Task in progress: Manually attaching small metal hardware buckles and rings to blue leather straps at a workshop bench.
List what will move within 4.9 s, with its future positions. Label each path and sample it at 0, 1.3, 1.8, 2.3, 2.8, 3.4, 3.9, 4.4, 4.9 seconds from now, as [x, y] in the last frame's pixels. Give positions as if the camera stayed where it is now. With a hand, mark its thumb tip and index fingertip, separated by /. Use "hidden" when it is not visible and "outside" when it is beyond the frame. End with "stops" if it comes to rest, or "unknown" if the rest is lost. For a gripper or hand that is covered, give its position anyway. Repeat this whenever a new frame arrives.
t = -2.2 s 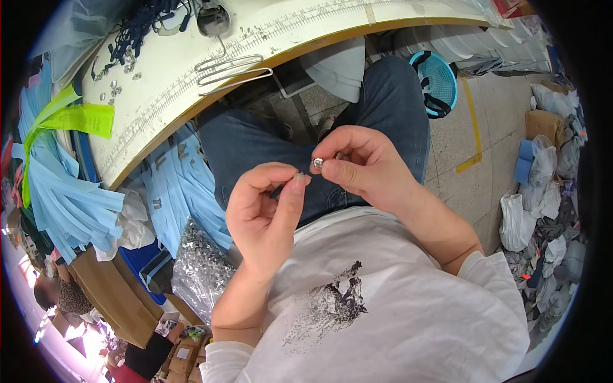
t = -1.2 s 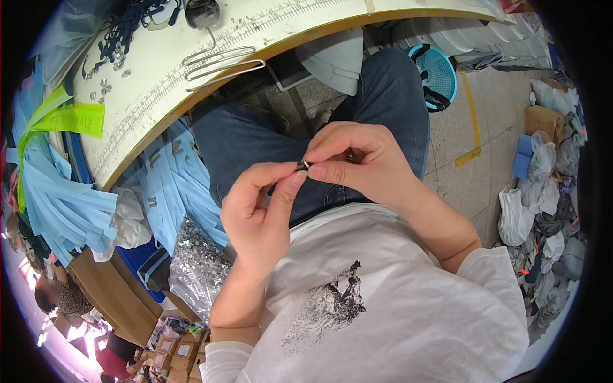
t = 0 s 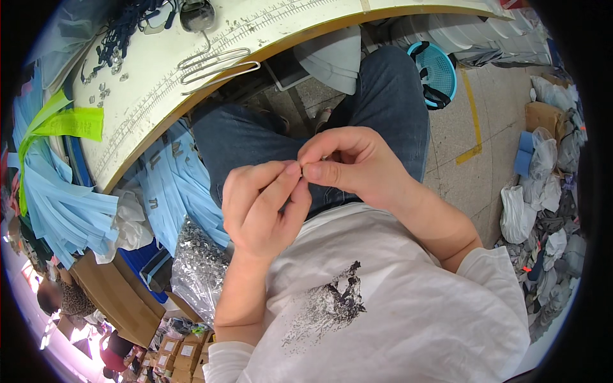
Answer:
small silver zipper slider: hidden hidden hidden [293, 168] [291, 186] hidden hidden hidden hidden
navy cord zipper pull: hidden hidden hidden hidden hidden hidden hidden [130, 82] [276, 156]
small silver zipper slider: hidden hidden hidden hidden hidden hidden hidden [338, 145] [323, 155]
left hand: [297, 178]/[294, 169] [306, 185]/[296, 171] [295, 177]/[291, 165] [297, 172]/[291, 161] [302, 198]/[288, 182] [222, 150]/[215, 133] [167, 29]/[155, 26] [136, 112]/[127, 77] [274, 170]/[278, 151]
right hand: [311, 169]/[304, 163] [318, 166]/[316, 152] [313, 175]/[311, 160] [314, 158]/[311, 152] [317, 130]/[308, 139] unknown

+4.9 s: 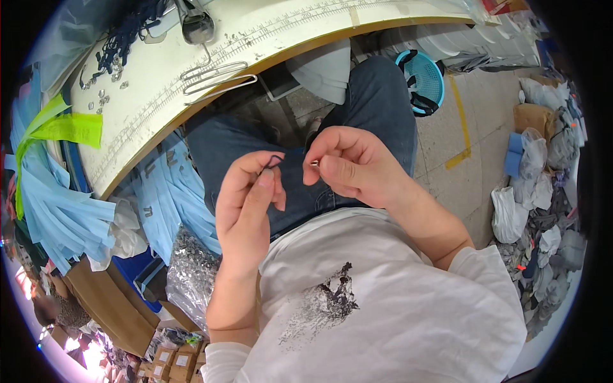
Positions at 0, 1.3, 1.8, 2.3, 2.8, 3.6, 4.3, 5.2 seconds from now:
navy cord zipper pull: [271, 164] hidden [302, 175] [303, 173] [302, 173] [298, 177] [295, 180] [296, 184]
small silver zipper slider: [315, 163] [304, 178] [305, 174] [306, 169] [306, 171] [302, 171] [301, 175] [289, 184]
left hand: [270, 177]/[273, 159] [297, 188]/[296, 184] [300, 186]/[296, 172] [295, 180]/[293, 165] [291, 186]/[290, 177] [291, 187]/[292, 176] [296, 185]/[290, 174] [295, 192]/[282, 177]
right hand: [326, 163]/[312, 161] [313, 182]/[305, 171] [315, 174]/[308, 168] [317, 168]/[306, 165] [316, 171]/[304, 164] [312, 177]/[305, 163] [308, 171]/[306, 170] [313, 156]/[312, 149]

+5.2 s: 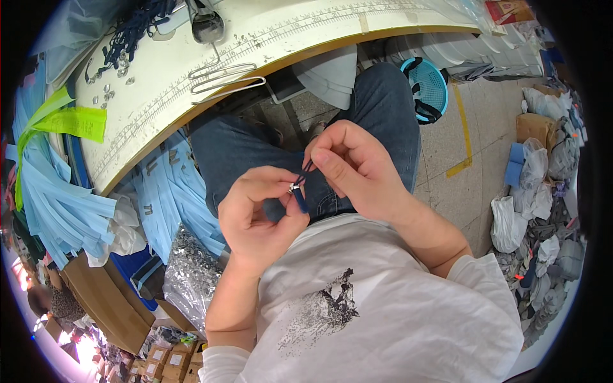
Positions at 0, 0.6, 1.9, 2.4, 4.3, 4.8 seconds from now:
navy cord zipper pull: [300, 188] [299, 179] [302, 168] [304, 162] outside hidden
small silver zipper slider: [293, 187] [288, 186] [293, 177] [291, 189] outside hidden
left hand: [299, 195]/[287, 180] [296, 190]/[294, 174] [298, 185]/[291, 171] [302, 201]/[288, 185] outside [176, 74]/[163, 58]
right hand: [319, 160]/[317, 153] [315, 182]/[311, 168] [317, 167]/[317, 163] [323, 139]/[316, 141] outside outside

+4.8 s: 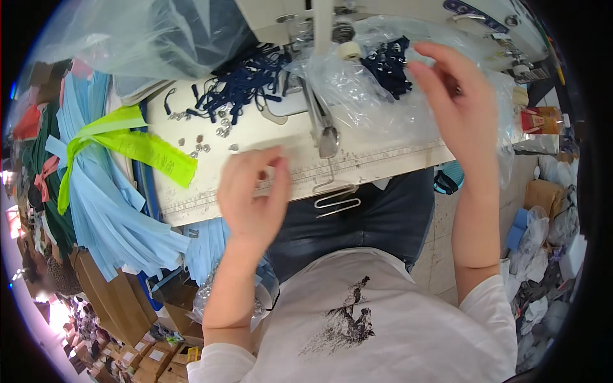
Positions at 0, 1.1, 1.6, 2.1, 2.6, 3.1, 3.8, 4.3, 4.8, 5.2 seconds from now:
navy cord zipper pull: [194, 113] [207, 147] [336, 265] [338, 263] [346, 256] [347, 254] [342, 258] [357, 253] [349, 256] [346, 258]
small silver zipper slider: hidden hidden [367, 256] [378, 250] [355, 243] [348, 246] [348, 249] [359, 242] [342, 242] [330, 253]
left hand: [287, 166]/[282, 152] [217, 153]/[210, 148] [322, 266]/[335, 253] [331, 262]/[333, 253] [339, 259]/[338, 254] [335, 250]/[335, 252] [339, 256]/[336, 236] [343, 251]/[352, 236] [333, 251]/[334, 245] [334, 259]/[331, 246]
right hand: [428, 70]/[429, 63] [362, 267]/[352, 274] [376, 260]/[367, 249] [387, 253]/[369, 241] [365, 242]/[346, 233] [355, 252]/[345, 239] [361, 253]/[354, 242] [370, 244]/[361, 234] [371, 226]/[365, 223] [361, 261]/[360, 256]

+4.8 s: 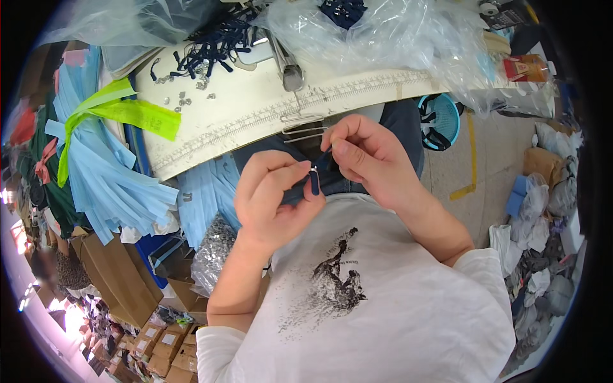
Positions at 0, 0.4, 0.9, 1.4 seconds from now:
small silver zipper slider: [313, 169] [302, 180] [305, 178] [308, 176]
right hand: [339, 148]/[333, 147] [332, 184]/[328, 176] [331, 182]/[327, 171] [330, 170]/[322, 155]

